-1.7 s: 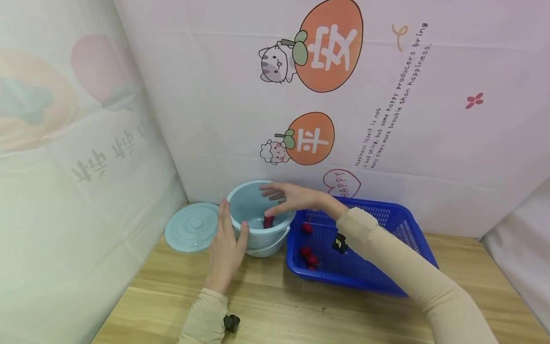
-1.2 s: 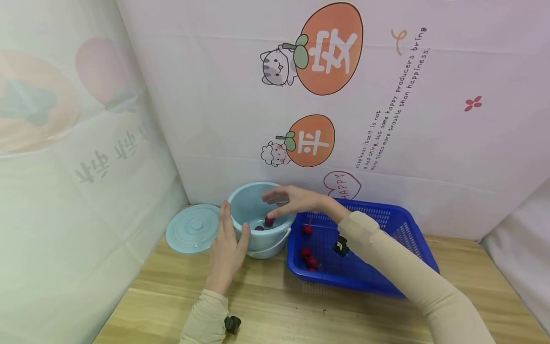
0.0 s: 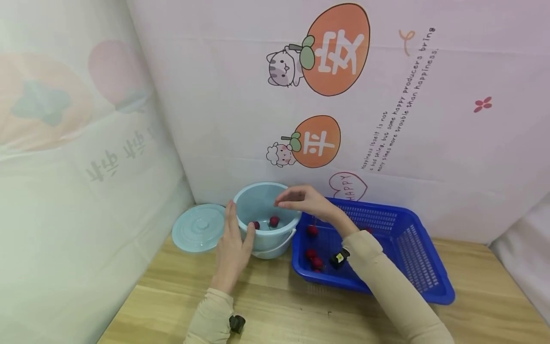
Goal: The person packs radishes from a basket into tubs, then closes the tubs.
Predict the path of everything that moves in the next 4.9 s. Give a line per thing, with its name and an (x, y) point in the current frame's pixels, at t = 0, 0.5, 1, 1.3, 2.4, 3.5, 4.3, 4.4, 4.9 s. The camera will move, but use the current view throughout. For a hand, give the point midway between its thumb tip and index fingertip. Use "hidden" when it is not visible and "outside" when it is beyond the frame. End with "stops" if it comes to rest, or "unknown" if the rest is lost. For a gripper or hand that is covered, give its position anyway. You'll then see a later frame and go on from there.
red radish: (368, 230) (368, 230) (368, 230) (368, 230) (364, 230) (354, 224) (355, 194) (354, 195) (320, 198)
right hand: (285, 204) (302, 201) (346, 205) (360, 211) (368, 234) (355, 227) (358, 195) (357, 197) (322, 200)

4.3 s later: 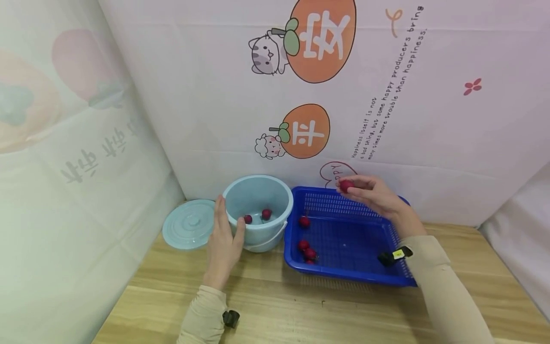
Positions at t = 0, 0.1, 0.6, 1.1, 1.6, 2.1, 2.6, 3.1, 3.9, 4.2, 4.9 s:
red radish: (345, 185) (344, 186) (311, 191) (289, 195) (283, 195) (276, 199) (277, 198) (274, 206) (271, 219) stops
right hand: (349, 186) (348, 187) (313, 192) (292, 197) (286, 199) (279, 204) (278, 203) (274, 197) (278, 201) (282, 197) (294, 197)

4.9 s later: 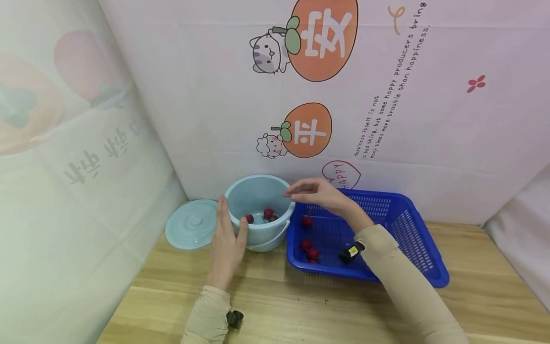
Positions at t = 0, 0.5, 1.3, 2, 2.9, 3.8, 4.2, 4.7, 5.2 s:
red radish: (307, 221) (307, 221) (307, 221) (307, 220) (322, 179) (275, 187) (274, 192) (266, 203) (266, 202)
right hand: (296, 196) (337, 195) (314, 220) (310, 223) (326, 181) (279, 191) (277, 195) (271, 208) (271, 208)

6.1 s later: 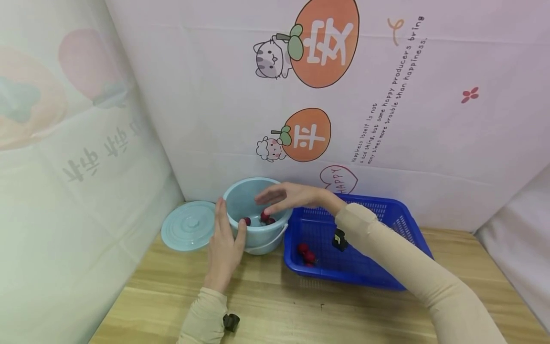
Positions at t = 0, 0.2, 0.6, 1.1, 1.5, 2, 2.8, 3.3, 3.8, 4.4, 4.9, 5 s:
red radish: (302, 248) (302, 248) (302, 248) (302, 248) (302, 248) (302, 248) (302, 248) (302, 244) (302, 243) (318, 200) (326, 188) (325, 189)
right hand: (268, 206) (269, 206) (274, 203) (275, 201) (292, 201) (335, 202) (311, 246) (307, 247) (306, 245) (323, 201) (332, 187) (330, 188)

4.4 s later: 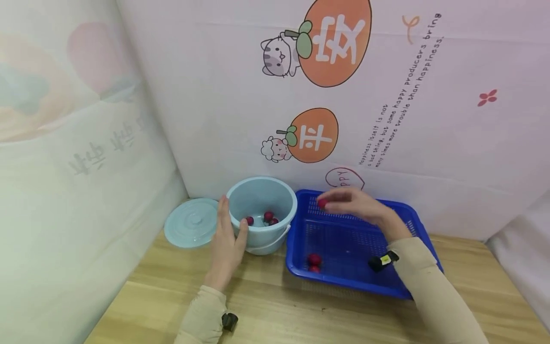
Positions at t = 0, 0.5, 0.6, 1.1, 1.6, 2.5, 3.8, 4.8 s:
red radish: (323, 203) (332, 191) (331, 191) (296, 193) (284, 196) (274, 208) hidden hidden
right hand: (328, 204) (337, 190) (336, 191) (300, 192) (288, 196) (279, 213) (280, 207) (287, 202)

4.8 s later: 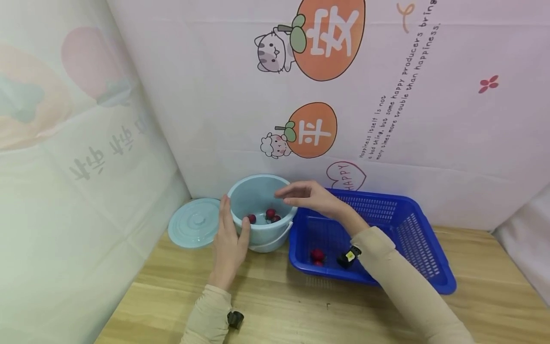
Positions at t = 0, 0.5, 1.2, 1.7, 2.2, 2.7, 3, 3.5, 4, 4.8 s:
red radish: (317, 255) (317, 255) (317, 255) (314, 255) (313, 252) (326, 199) (335, 190) (321, 197) (285, 190) (276, 198)
right hand: (288, 199) (332, 199) (324, 228) (321, 255) (318, 256) (331, 201) (342, 190) (327, 197) (293, 189) (282, 199)

